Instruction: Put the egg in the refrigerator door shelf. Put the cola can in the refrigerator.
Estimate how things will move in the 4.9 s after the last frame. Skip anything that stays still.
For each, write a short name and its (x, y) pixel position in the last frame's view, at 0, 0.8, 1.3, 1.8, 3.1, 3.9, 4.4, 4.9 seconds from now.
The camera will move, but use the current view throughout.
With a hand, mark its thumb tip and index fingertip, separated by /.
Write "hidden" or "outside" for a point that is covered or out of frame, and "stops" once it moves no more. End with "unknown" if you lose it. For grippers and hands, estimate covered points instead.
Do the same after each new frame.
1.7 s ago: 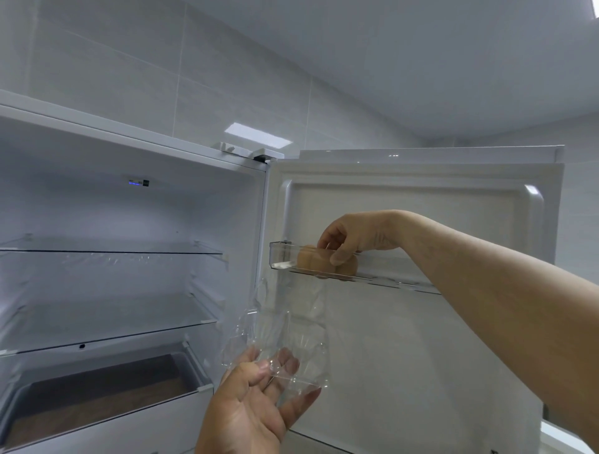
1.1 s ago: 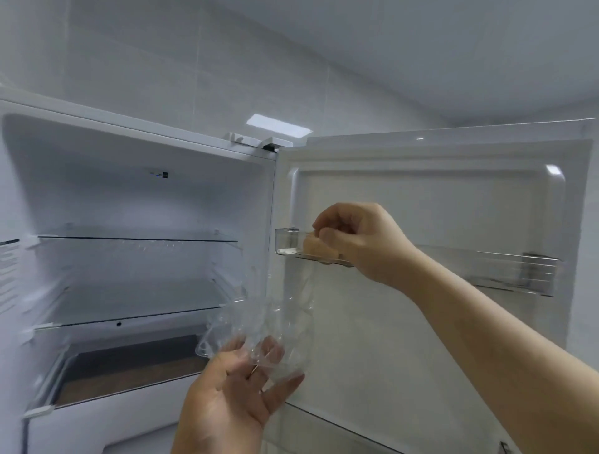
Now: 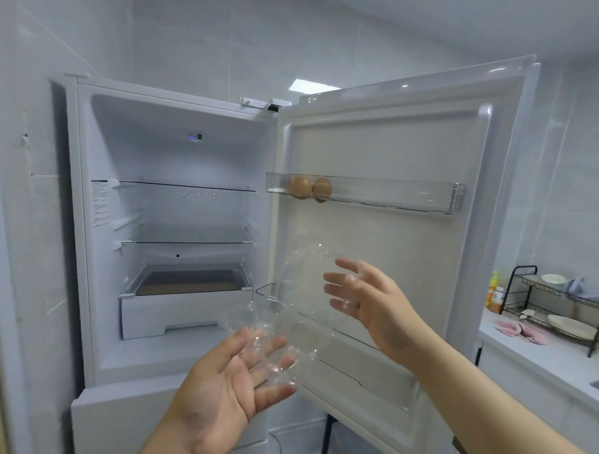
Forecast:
clear plastic egg carton: (279, 328) (298, 310) (281, 298) (296, 302) (522, 388) hidden hidden hidden
left hand: (263, 338)/(284, 331) (271, 296)/(288, 306) (259, 298)/(265, 306) (267, 295)/(271, 305) (478, 383)/(475, 324) unknown
right hand: (344, 281)/(335, 264) (303, 345)/(301, 285) (290, 311)/(290, 274) (301, 284)/(310, 268) (543, 405)/outside unknown

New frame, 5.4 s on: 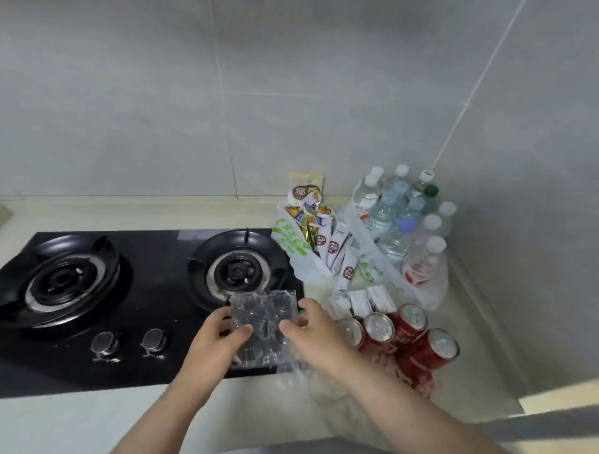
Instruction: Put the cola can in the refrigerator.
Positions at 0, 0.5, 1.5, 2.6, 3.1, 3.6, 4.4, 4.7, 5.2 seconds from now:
clear plastic egg carton: (264, 328) (245, 343) (247, 345) (252, 350) stops
red cola can: (348, 337) (348, 337) (348, 337) (334, 340) (334, 340) (334, 338) (340, 316) (343, 299) (341, 289)
red cola can: (375, 335) (375, 335) (375, 335) (383, 345) (372, 340) (368, 339) (398, 319) (418, 301) (425, 292)
left hand: (252, 325)/(244, 307) (236, 360)/(232, 325) (249, 346)/(229, 306) (363, 358)/(344, 310) (361, 361)/(344, 333) (363, 355)/(344, 328) (373, 333)/(366, 298) (375, 298)/(362, 266) (384, 280)/(367, 245)
right hand: (281, 320)/(288, 305) (260, 361)/(254, 336) (290, 348)/(279, 328) (408, 347)/(396, 317) (381, 347)/(373, 314) (376, 349)/(373, 315) (409, 329)/(408, 298) (428, 295)/(434, 258) (437, 277)/(447, 243)

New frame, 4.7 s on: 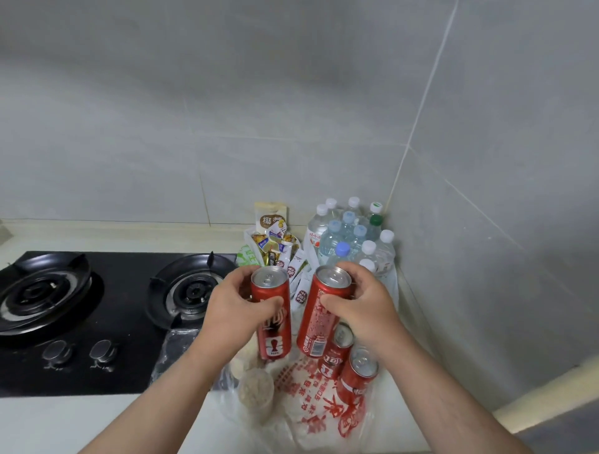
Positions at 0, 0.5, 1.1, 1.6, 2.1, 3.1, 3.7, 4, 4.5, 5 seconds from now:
red cola can: (271, 312) (255, 297) (141, 269) outside outside hidden hidden hidden hidden hidden
red cola can: (324, 311) (314, 297) (235, 262) (106, 255) outside hidden hidden hidden hidden hidden
left hand: (277, 304)/(266, 273) (264, 280)/(252, 250) (150, 260)/(131, 225) outside outside unknown
right hand: (319, 301)/(327, 268) (310, 279)/(316, 249) (229, 251)/(231, 219) (96, 246)/(89, 210) outside unknown

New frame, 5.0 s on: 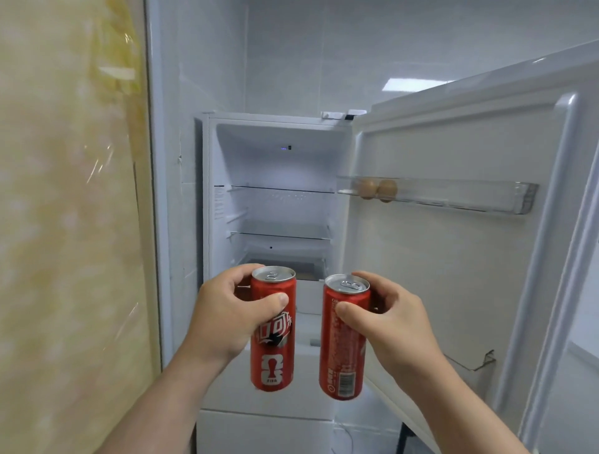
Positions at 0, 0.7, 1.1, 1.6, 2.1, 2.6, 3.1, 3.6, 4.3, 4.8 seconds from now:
red cola can: (272, 328) (232, 245) (245, 223) (246, 188) (243, 199) (247, 206) (253, 208) stops
red cola can: (344, 336) (272, 250) (277, 223) (275, 194) (262, 199) (264, 206) (271, 210) stops
left hand: (282, 299)/(278, 277) (245, 230)/(240, 219) (250, 209)/(247, 200) (250, 171)/(247, 168) (249, 184)/(246, 180) (253, 194)/(249, 190) (259, 197)/(253, 193) (260, 198)/(255, 193) (261, 215)/(253, 204) (261, 216)/(255, 206)
right hand: (339, 311)/(346, 276) (275, 237)/(286, 218) (277, 209)/(287, 195) (274, 178)/(285, 168) (263, 185)/(274, 177) (264, 196)/(270, 189) (270, 198)/(279, 192) (269, 201)/(280, 193) (266, 213)/(275, 203) (264, 216)/(274, 206)

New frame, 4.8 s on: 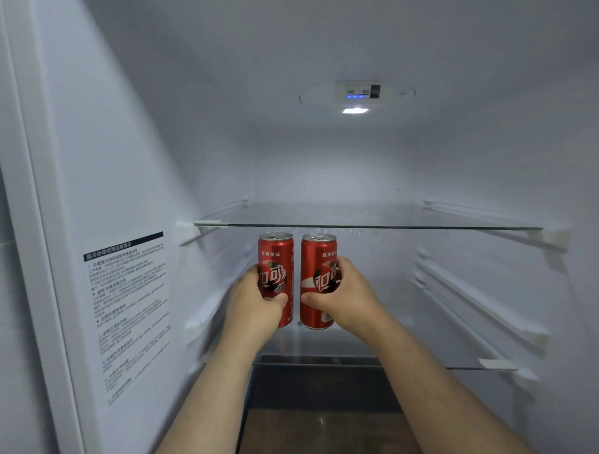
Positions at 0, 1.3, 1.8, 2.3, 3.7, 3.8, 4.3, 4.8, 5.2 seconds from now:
red cola can: (275, 280) (284, 256) stops
red cola can: (318, 281) (311, 256) stops
left hand: (289, 292)/(270, 262) (294, 268)/(285, 250) (292, 263)/(283, 245) (292, 263)/(281, 244) (308, 275)/(302, 253) (314, 281)/(310, 256) (328, 300)/(323, 266) (381, 429)/(364, 363) outside
right hand: (298, 294)/(317, 259) (305, 271)/(313, 247) (303, 265)/(314, 246) (303, 268)/(315, 245) (335, 276)/(339, 251) (339, 277)/(340, 252) (379, 306)/(374, 269) (522, 444)/(485, 372) unknown

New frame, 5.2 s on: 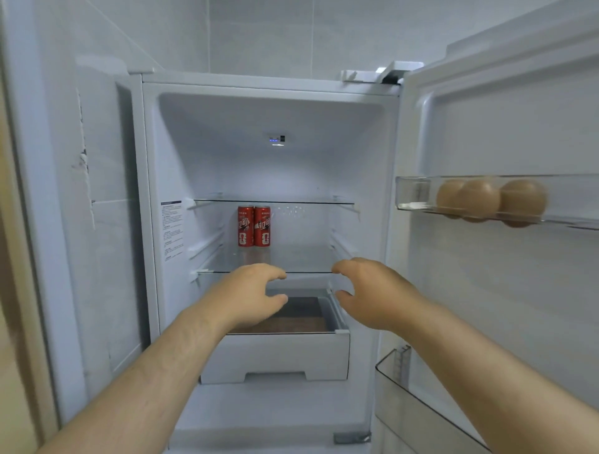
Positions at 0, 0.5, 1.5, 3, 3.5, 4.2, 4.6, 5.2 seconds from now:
left hand: (285, 292)/(287, 267) (358, 312)/(360, 271) unknown
right hand: (338, 286)/(332, 265) (427, 320)/(415, 283) unknown

